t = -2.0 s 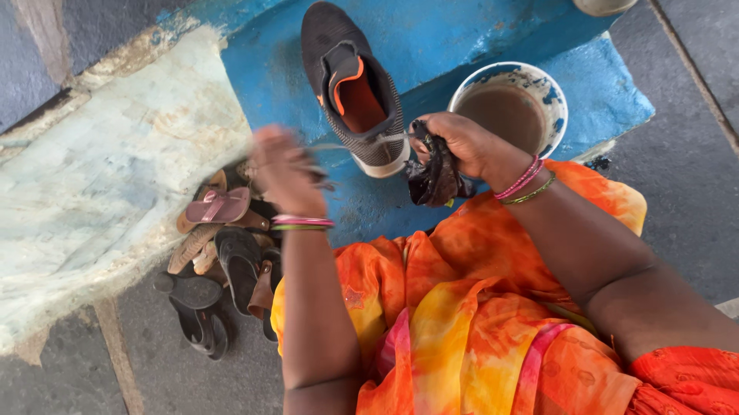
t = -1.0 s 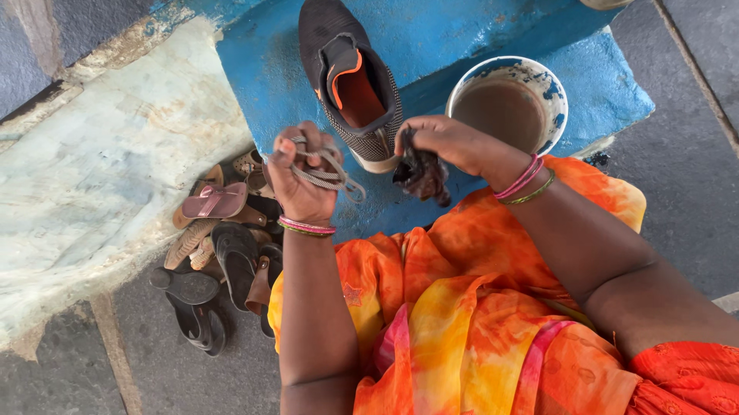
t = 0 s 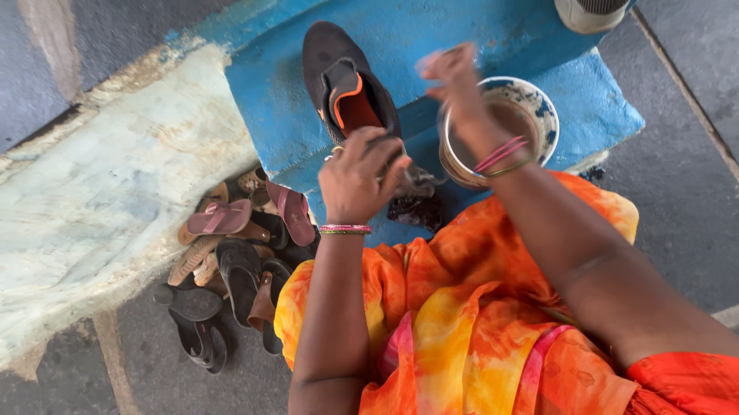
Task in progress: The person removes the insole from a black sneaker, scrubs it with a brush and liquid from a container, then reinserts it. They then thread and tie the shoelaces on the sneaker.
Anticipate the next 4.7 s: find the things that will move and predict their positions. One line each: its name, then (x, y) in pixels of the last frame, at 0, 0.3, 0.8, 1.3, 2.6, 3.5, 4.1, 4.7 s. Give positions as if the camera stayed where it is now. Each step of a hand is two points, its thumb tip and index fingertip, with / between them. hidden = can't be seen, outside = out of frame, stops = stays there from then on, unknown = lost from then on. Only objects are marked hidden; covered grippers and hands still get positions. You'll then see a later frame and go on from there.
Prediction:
black sneaker with orange accents: (346, 92) (343, 96) (350, 107) (354, 112) (361, 119) (359, 116) stops
grey shoelace: (416, 179) (391, 107) (389, 137) (387, 138) (396, 146) (385, 122) stops
left hand: (403, 153)/(392, 145) (343, 139)/(338, 101) (363, 157)/(363, 142) (366, 135)/(347, 119) (384, 147)/(380, 121) (379, 144)/(375, 118) (373, 130)/(370, 127) (387, 124)/(366, 124)
right hand: (418, 74)/(443, 60) (382, 121)/(395, 101) (379, 155)/(383, 130) (378, 154)/(383, 144) (394, 124)/(391, 119) (386, 122)/(388, 110) (385, 128)/(384, 105) (385, 131)/(383, 103)

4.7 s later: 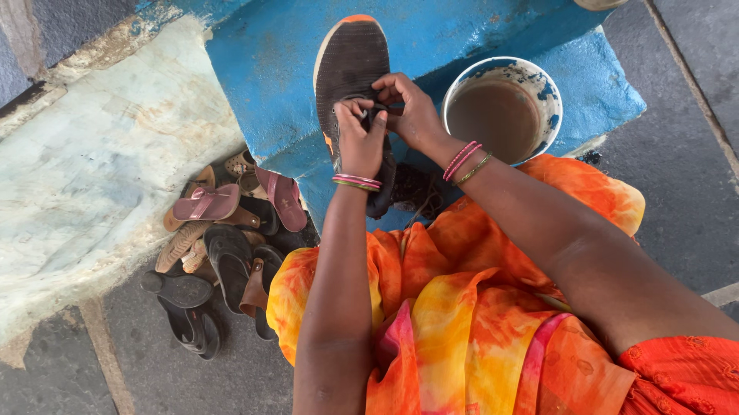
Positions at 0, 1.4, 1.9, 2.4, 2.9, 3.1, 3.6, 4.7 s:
black sneaker with orange accents: (353, 101) (350, 155) (341, 166) (341, 163) (334, 174) (339, 173) (336, 177) (352, 174)
grey shoelace: (379, 107) (372, 116) (378, 127) (379, 115) (386, 118) (390, 120) (386, 136) (383, 150)
left hand: (379, 112)/(357, 112) (336, 125)/(335, 132) (374, 139)/(344, 122) (344, 127)/(338, 142) (396, 147)/(361, 122) (379, 137)/(369, 130) (393, 146)/(365, 138) (373, 134)/(361, 147)
right hand: (377, 120)/(374, 90) (390, 120)/(385, 101) (381, 130)/(388, 122) (407, 106)/(404, 97) (371, 141)/(375, 136) (378, 142)/(390, 112) (402, 125)/(409, 121) (394, 109)/(391, 102)

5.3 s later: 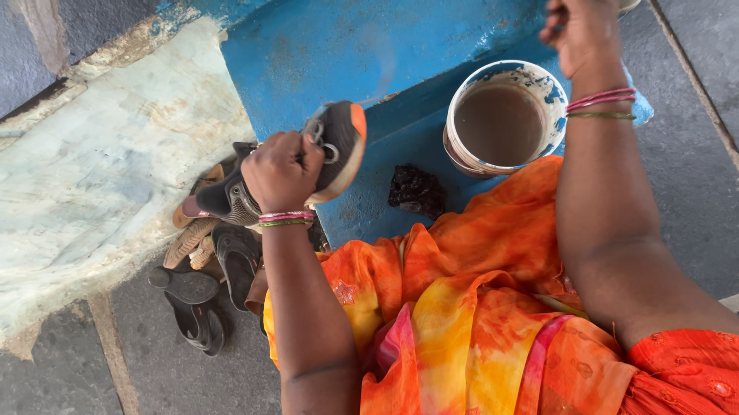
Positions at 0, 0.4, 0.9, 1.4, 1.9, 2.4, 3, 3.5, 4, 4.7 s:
black sneaker with orange accents: (298, 165) (328, 158) (354, 155) (360, 92) (355, 94) (342, 101) (327, 97) (305, 93) (317, 99) (332, 98)
grey shoelace: (323, 138) (375, 156) (414, 183) (388, 169) (387, 173) (371, 177) (405, 188) (390, 190) (362, 151) (367, 138)
left hand: (305, 135)/(298, 159) (376, 166)/(358, 184) (424, 201)/(395, 181) (352, 144)/(354, 137) (364, 133)/(352, 135) (303, 124)/(267, 111) (342, 126)/(298, 106) (319, 125)/(274, 112) (336, 127)/(307, 115) (345, 126)/(305, 115)
right hand: outside/(538, 9) (382, 88)/(358, 138) (372, 141)/(359, 125) (396, 85)/(390, 56) (391, 87)/(385, 56) (383, 98)/(379, 65) (502, 26)/(516, 3) (414, 102)/(391, 89) (396, 185)/(375, 188) (386, 130)/(392, 122)

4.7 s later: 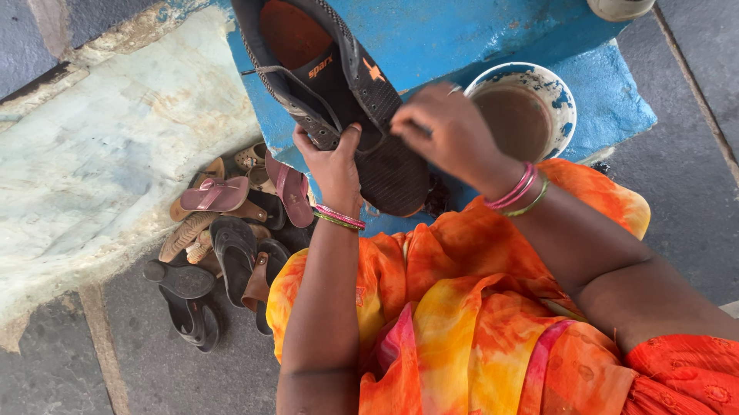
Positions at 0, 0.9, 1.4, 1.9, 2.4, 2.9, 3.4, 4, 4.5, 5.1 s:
black sneaker with orange accents: (341, 98) (349, 99) (361, 101) (369, 91) (354, 109) (329, 115) (335, 104) (342, 96) (341, 101) (337, 105)
grey shoelace: (375, 138) (386, 139) (388, 143) (374, 124) (362, 107) (334, 142) (337, 127) (356, 122) (358, 126) (357, 119)
left hand: (353, 126)/(313, 114) (364, 129)/(313, 110) (372, 135)/(320, 104) (378, 135)/(324, 100) (357, 134)/(311, 115) (323, 126)/(284, 121) (338, 128)/(308, 113) (360, 135)/(318, 115) (364, 142)/(321, 123) (360, 150)/(304, 124)
right hand: (395, 131)/(402, 124) (405, 130)/(409, 128) (402, 135)/(391, 123) (401, 151)/(398, 127) (407, 130)/(403, 105) (417, 159)/(417, 161) (412, 112)/(409, 118) (409, 139)/(415, 126) (412, 138)/(408, 129) (398, 147)/(382, 138)

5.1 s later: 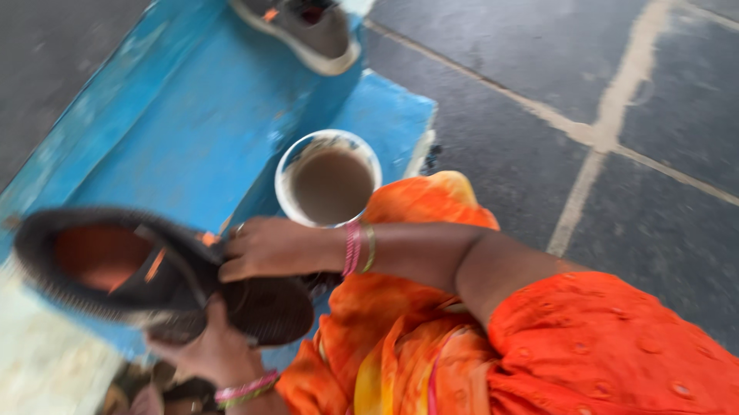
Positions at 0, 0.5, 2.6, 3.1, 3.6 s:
black sneaker with orange accents: (167, 277) (166, 285) (231, 227) (230, 247) (188, 254)
grey shoelace: (191, 277) (183, 282) (247, 216) (247, 210) (246, 205)
left hand: (216, 296)/(149, 314) (214, 304)/(141, 330) (246, 267)/(185, 246) (250, 290)/(181, 255) (206, 282)/(126, 281)
right hand: (243, 272)/(223, 276) (241, 279)/(216, 277) (238, 178)/(243, 169) unknown

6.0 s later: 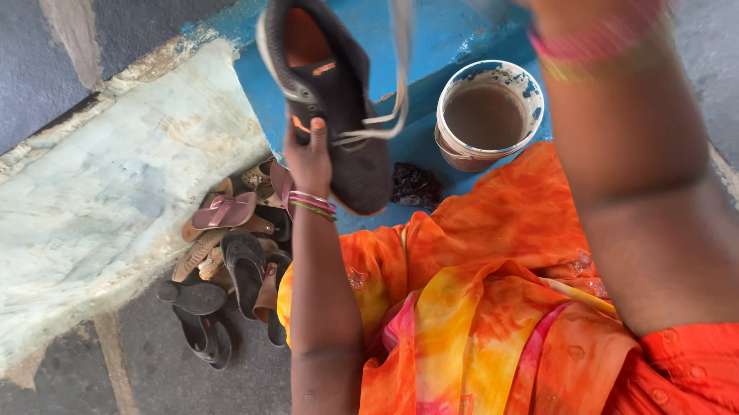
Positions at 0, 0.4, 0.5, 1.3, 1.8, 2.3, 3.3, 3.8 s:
black sneaker with orange accents: (329, 104) (356, 97) (344, 105) (456, 138) (464, 121) (453, 95) (416, 122) (421, 149)
grey shoelace: hidden (379, 97) (371, 87) (426, 136) (433, 145) (428, 121) (424, 135) (420, 112)
left hand: (319, 117)/(295, 101) (320, 116)/(333, 108) (313, 124)/(329, 116) (412, 148)/(401, 126) (410, 179)/(404, 180) (409, 157)/(394, 160) (432, 169)/(433, 127) (394, 159)/(370, 117)

